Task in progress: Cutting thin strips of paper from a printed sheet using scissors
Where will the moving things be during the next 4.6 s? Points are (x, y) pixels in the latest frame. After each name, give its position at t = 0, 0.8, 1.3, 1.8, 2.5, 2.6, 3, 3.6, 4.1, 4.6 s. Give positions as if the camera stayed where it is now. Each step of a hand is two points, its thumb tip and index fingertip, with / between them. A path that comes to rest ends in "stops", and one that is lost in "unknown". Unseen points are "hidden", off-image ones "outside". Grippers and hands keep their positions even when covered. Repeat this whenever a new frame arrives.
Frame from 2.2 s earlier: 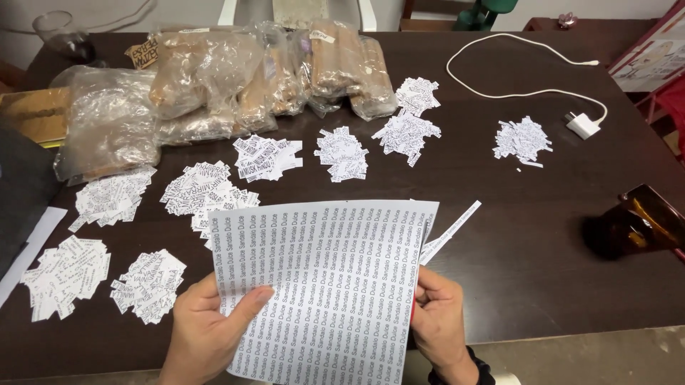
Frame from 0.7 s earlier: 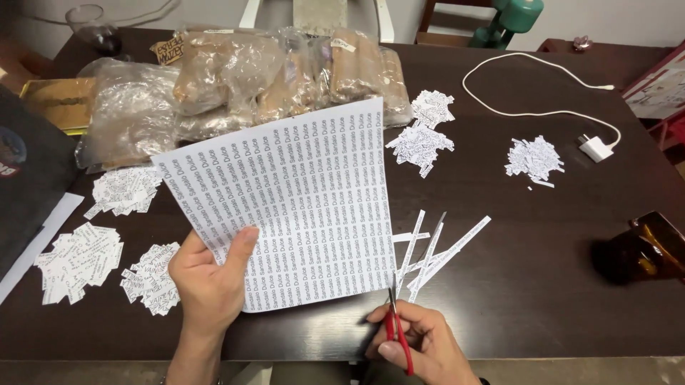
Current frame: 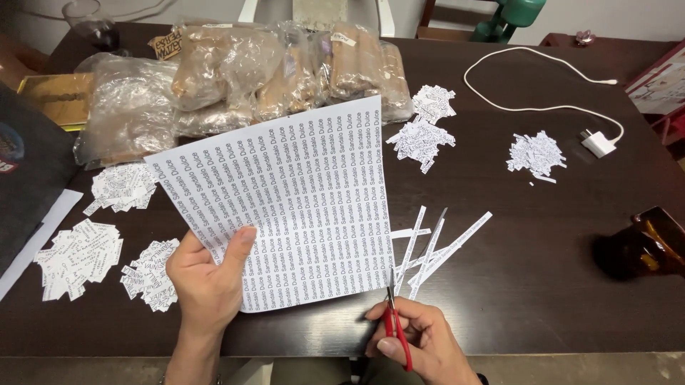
printed paper sheet: (291, 207) (287, 208) (294, 217) (308, 228) (313, 243) (319, 249) (310, 241) (313, 253) (316, 256) (317, 267)
red-handled scissors: (393, 314) (391, 313) (392, 309) (401, 309) (405, 307) (408, 307) (400, 315) (400, 309) (401, 305) (402, 302)
left hand: (251, 233)/(238, 211) (250, 234)/(234, 211) (253, 240)/(238, 215) (264, 246)/(256, 220) (261, 256)/(249, 231) (264, 259)/(253, 235) (265, 250)/(263, 230) (262, 262)/(254, 237) (268, 264)/(262, 240) (271, 271)/(268, 247)
right hand: (377, 343)/(368, 322) (375, 337)/(368, 328) (373, 332)/(368, 323) (378, 334)/(373, 326) (377, 333)/(376, 328) (381, 333)/(375, 325) (372, 345)/(367, 310) (374, 330)/(371, 329) (373, 324)/(361, 304) (380, 321)/(369, 293)

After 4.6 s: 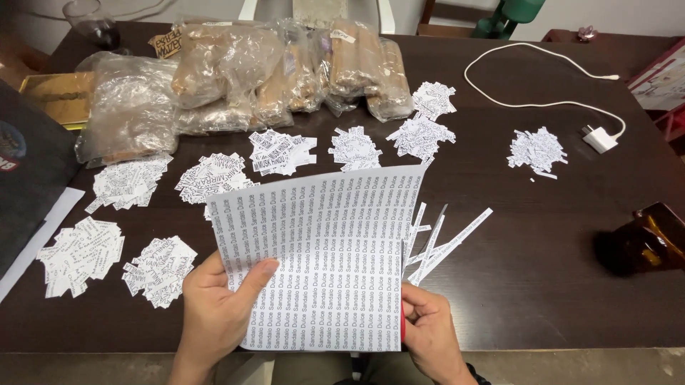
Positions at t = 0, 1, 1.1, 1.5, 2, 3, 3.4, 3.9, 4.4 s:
printed paper sheet: (318, 262) (331, 279) (331, 279) (336, 284) (336, 285) (299, 199) (300, 211) (296, 209) (292, 204)
red-handled scissors: (404, 296) (414, 291) (414, 291) (422, 284) (422, 279) (399, 322) (395, 316) (394, 314) (391, 307)
left hand: (273, 266)/(270, 242) (282, 277)/(284, 252) (283, 277)/(285, 251) (288, 282)/(291, 264) (289, 281)/(292, 258) (262, 225)/(245, 199) (266, 233)/(250, 208) (260, 232)/(246, 209) (259, 226)/(245, 204)
right hand: (381, 315)/(370, 288) (385, 301)/(378, 274) (386, 303)/(379, 275) (396, 295)/(389, 264) (401, 283)/(390, 258) (387, 356)/(374, 325) (382, 346)/(369, 320) (380, 343)/(370, 319) (377, 335)/(368, 316)

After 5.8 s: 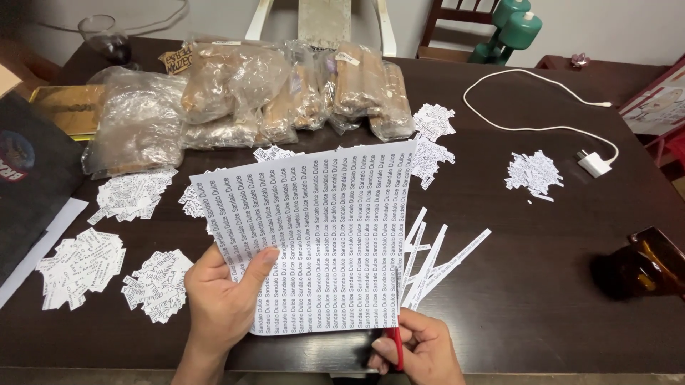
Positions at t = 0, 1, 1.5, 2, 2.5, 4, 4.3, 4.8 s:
printed paper sheet: (315, 242) (333, 270) (337, 281) (337, 288) (338, 292) (317, 240) (312, 201) (361, 196)
red-handled scissors: (398, 320) (412, 316) (415, 316) (418, 315) (419, 308) (441, 207) (491, 254) (390, 328)
left hand: (274, 256)/(264, 235) (288, 272)/(284, 242) (291, 278)/(291, 250) (295, 285)/(294, 256) (295, 290)/(294, 260) (282, 244)/(284, 222) (273, 210)/(272, 192) (311, 205)/(311, 194)
right hand: (375, 343)/(367, 322) (390, 337)/(375, 304) (390, 329)/(376, 303) (388, 324)/(383, 294) (393, 320)/(388, 287) (421, 213)/(429, 209) (474, 259)/(462, 246) (367, 358)/(361, 329)

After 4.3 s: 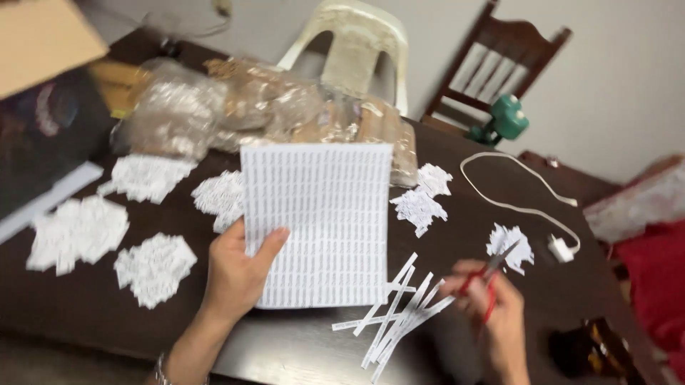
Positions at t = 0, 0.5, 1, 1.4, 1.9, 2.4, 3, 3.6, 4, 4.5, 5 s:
printed paper sheet: (318, 226) (364, 221) (324, 239) (307, 241) (306, 242) (313, 249) (320, 259) (330, 270) (329, 274) (332, 287) (333, 295)
red-handled scissors: (485, 275) (392, 348) (387, 347) (387, 344) (387, 340) (390, 342) (392, 341) (399, 335) (398, 336) (400, 334) (403, 332)
left hand: (283, 235)/(281, 217) (319, 229)/(319, 219) (287, 252)/(280, 233) (273, 262)/(261, 239) (275, 263)/(261, 241) (278, 271)/(266, 252) (282, 274)/(270, 251) (290, 278)/(285, 258) (294, 281)/(290, 254) (293, 291)/(289, 266) (296, 296)/(293, 269)
right hand: (469, 279)/(457, 268) (371, 377)/(364, 350) (372, 375)/(364, 352) (372, 372)/(365, 354) (372, 364)/(369, 355) (375, 370)/(366, 350) (373, 364)/(366, 347) (378, 358)/(380, 361) (375, 358)/(370, 353) (378, 357)/(370, 347) (380, 351)/(367, 332)

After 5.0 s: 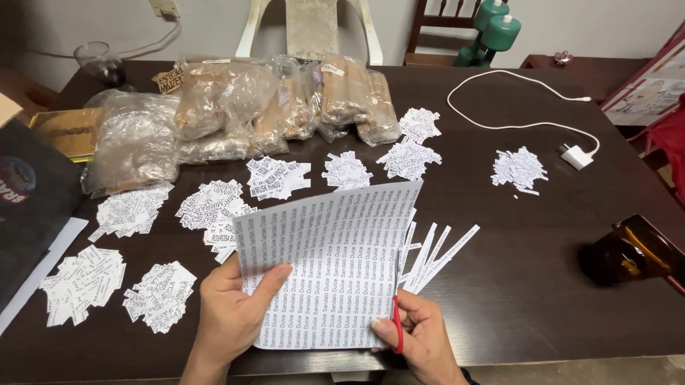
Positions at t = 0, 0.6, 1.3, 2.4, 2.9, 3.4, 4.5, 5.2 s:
printed paper sheet: (324, 269) (324, 273) (331, 278) (332, 285) (335, 284) (336, 285) (303, 218) (314, 226)
red-handled scissors: (396, 303) (396, 297) (400, 291) (406, 286) (408, 282) (409, 277) (384, 327) (386, 321)
left hand: (285, 272)/(282, 245) (287, 277)/(286, 255) (293, 282)/(288, 253) (295, 292)/(294, 266) (298, 293)/(298, 264) (299, 292)/(302, 264) (272, 237)/(261, 214) (279, 243)/(268, 220)
right hand: (373, 322)/(361, 305) (372, 317)/(390, 328) (376, 311)/(366, 291) (385, 303)/(372, 278) (386, 298)/(378, 291) (387, 291)/(375, 273) (372, 356)/(361, 336) (369, 344)/(363, 330)

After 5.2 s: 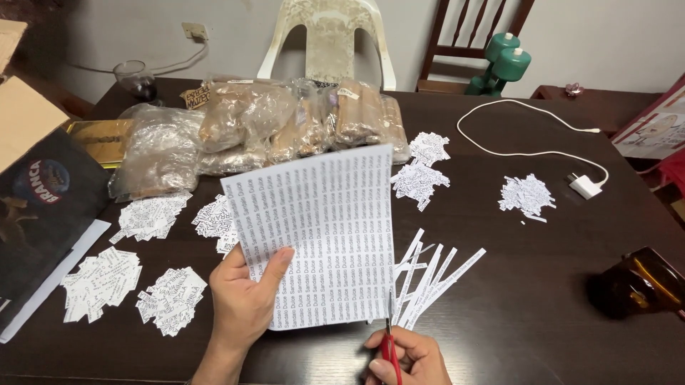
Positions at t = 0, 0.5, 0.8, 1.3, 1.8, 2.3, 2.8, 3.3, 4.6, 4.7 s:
printed paper sheet: (322, 240) (325, 243) (336, 257) (333, 256) (337, 272) (334, 261) (336, 280) (338, 286) (344, 308) (344, 309)
red-handled scissors: (389, 339) (389, 336) (394, 335) (394, 335) (394, 333) (395, 330) (397, 330) (396, 326) (410, 319) (409, 318)
left hand: (288, 254)/(279, 232) (291, 258)/(283, 235) (297, 261)/(294, 237) (300, 262)/(298, 237) (301, 272)/(297, 248) (302, 264)/(303, 249) (300, 276)/(302, 252) (301, 283)/(302, 263) (309, 304)/(312, 279) (309, 305)/(313, 280)
right hand: (370, 362)/(365, 347) (367, 357)/(366, 346) (373, 355)/(364, 336) (370, 355)/(368, 342) (373, 351)/(368, 345) (369, 350)/(362, 335) (369, 351)/(360, 332) (367, 350)/(359, 331) (386, 344)/(377, 312) (383, 341)/(375, 305)

